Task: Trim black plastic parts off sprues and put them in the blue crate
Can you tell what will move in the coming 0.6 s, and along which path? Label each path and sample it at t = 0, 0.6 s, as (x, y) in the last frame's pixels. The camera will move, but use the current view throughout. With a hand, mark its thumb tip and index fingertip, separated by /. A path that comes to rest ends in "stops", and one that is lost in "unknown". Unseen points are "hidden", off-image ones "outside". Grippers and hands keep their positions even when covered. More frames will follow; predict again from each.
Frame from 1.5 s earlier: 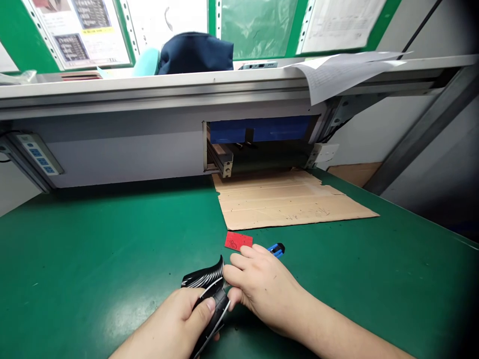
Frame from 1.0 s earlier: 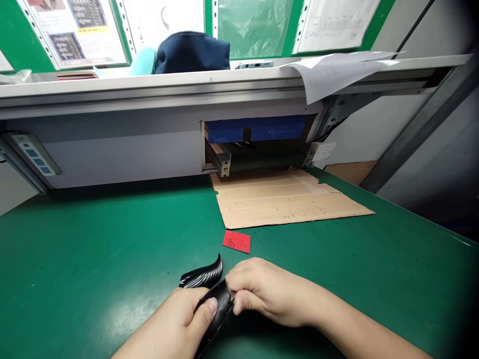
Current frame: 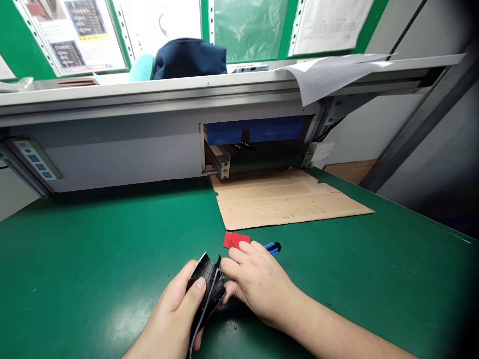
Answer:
blue utility knife: (262, 255) (247, 280)
left hand: (210, 274)/(210, 266) (212, 276)/(216, 279)
right hand: (214, 278)/(234, 277) (244, 288)/(252, 296)

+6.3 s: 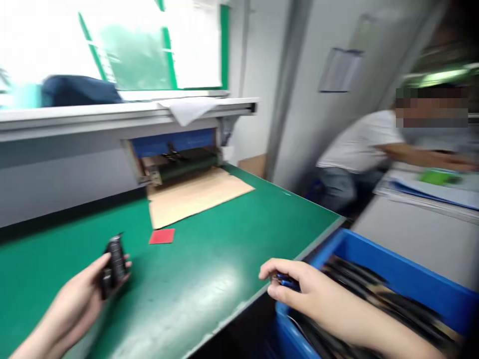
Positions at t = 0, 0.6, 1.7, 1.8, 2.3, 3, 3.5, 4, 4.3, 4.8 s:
blue utility knife: (284, 282) (128, 258) (144, 235) (145, 236) (137, 246) (122, 264) (131, 259) (133, 252) (132, 253) (130, 260)
stacked curved black plastic parts: hidden (89, 264) (81, 263) (79, 263) (78, 264) (76, 261) (85, 262) (72, 264) stops
right hand: (265, 286)/(258, 277) (102, 271)/(106, 267) (102, 264)/(132, 262) (104, 263)/(133, 263) (99, 264)/(120, 260) (87, 291)/(109, 279) (104, 272)/(109, 277) (106, 264)/(121, 261) (107, 263)/(118, 261) (105, 268)/(106, 270)

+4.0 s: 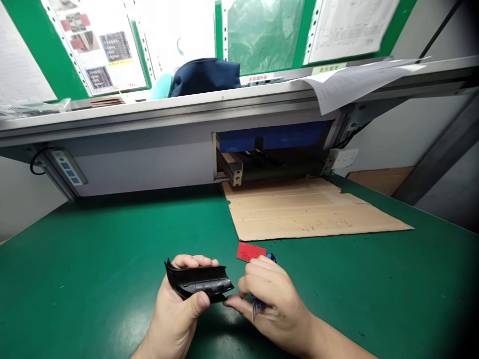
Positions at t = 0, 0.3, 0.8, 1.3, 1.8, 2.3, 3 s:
blue utility knife: (260, 294) (261, 296) (257, 304) (264, 269) (270, 272) (273, 275) hidden
left hand: (205, 291)/(195, 266) (207, 295)/(195, 270) (198, 278)/(190, 257) (198, 282)/(191, 255) (205, 292)/(195, 263) (208, 299)/(197, 267) (197, 303)/(186, 268)
right hand: (228, 295)/(241, 295) (230, 295)/(238, 294) (227, 301)/(223, 299) (228, 312)/(231, 283) (221, 290)/(238, 292) (223, 302)/(240, 302) (234, 311)/(235, 311)

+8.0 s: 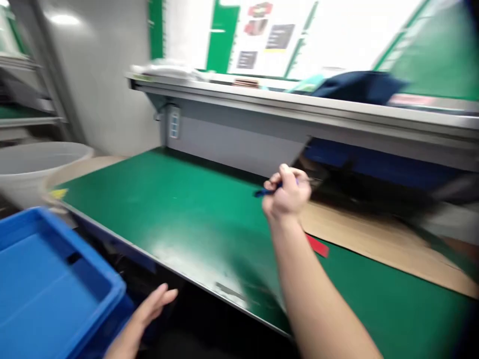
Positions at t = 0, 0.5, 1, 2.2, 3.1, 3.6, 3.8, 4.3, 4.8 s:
blue utility knife: (281, 186) (337, 209) outside outside (455, 267) (399, 228) (419, 244) (427, 269) (421, 271)
black sprue with molded parts: hidden (364, 195) (364, 195) (364, 195) (364, 195) (372, 215) (362, 204) (269, 222) (284, 231)
right hand: (300, 163)/(290, 172) (358, 190)/(344, 194) outside outside (391, 235)/(397, 241) (371, 223)/(374, 227) (373, 232)/(371, 235) (341, 259)/(341, 252) (327, 256)/(329, 248)

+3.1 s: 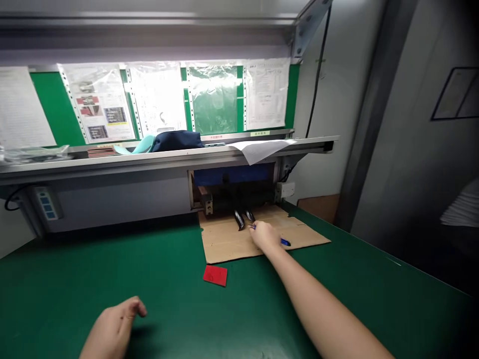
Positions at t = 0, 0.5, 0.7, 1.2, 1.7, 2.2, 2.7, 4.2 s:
blue utility knife: (272, 236) (245, 224) (241, 241) (250, 268) (252, 277) stops
red square pad: (216, 275) (216, 275) (216, 275) (216, 275) (212, 277) (200, 282) (197, 296) (203, 272)
black sprue with molded parts: (242, 214) (239, 215) (218, 214) (137, 282) (139, 289) (162, 301) (167, 306) (161, 299)
left hand: (138, 299)/(144, 317) (170, 272)/(180, 273) (163, 266)/(173, 259) (145, 264)/(157, 254) (164, 279)/(181, 271) (174, 286)/(186, 295) (182, 296)/(183, 314) (179, 290)/(185, 304)
right hand: (249, 227)/(254, 229) (238, 223)/(241, 225) (227, 238)/(229, 239) (214, 281)/(213, 272) (210, 282)/(208, 273) (199, 288)/(195, 266) (197, 296)/(180, 292) (206, 276)/(194, 268)

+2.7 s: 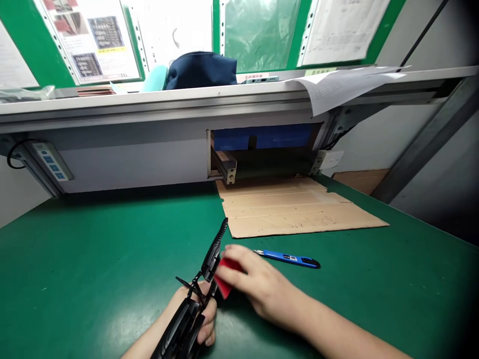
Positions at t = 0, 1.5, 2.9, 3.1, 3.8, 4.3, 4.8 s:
red square pad: (228, 276) (235, 253) (241, 273) (249, 272) stops
black sprue with molded parts: (198, 292) (196, 289) (171, 281) (211, 336) (231, 338) outside (231, 281)
curved black plastic part: hidden hidden hidden hidden hidden (262, 352) (269, 250)
left hand: (211, 277)/(215, 299) (211, 275)/(218, 290) (189, 253)/(204, 248) (215, 292)/(212, 262) (231, 338)/(213, 350) outside (205, 269)/(205, 283)
right hand: (235, 284)/(213, 278) (246, 263)/(230, 252) (240, 280)/(231, 263) (248, 271)/(240, 261) (242, 328)/(239, 323) outside (249, 251)/(245, 245)

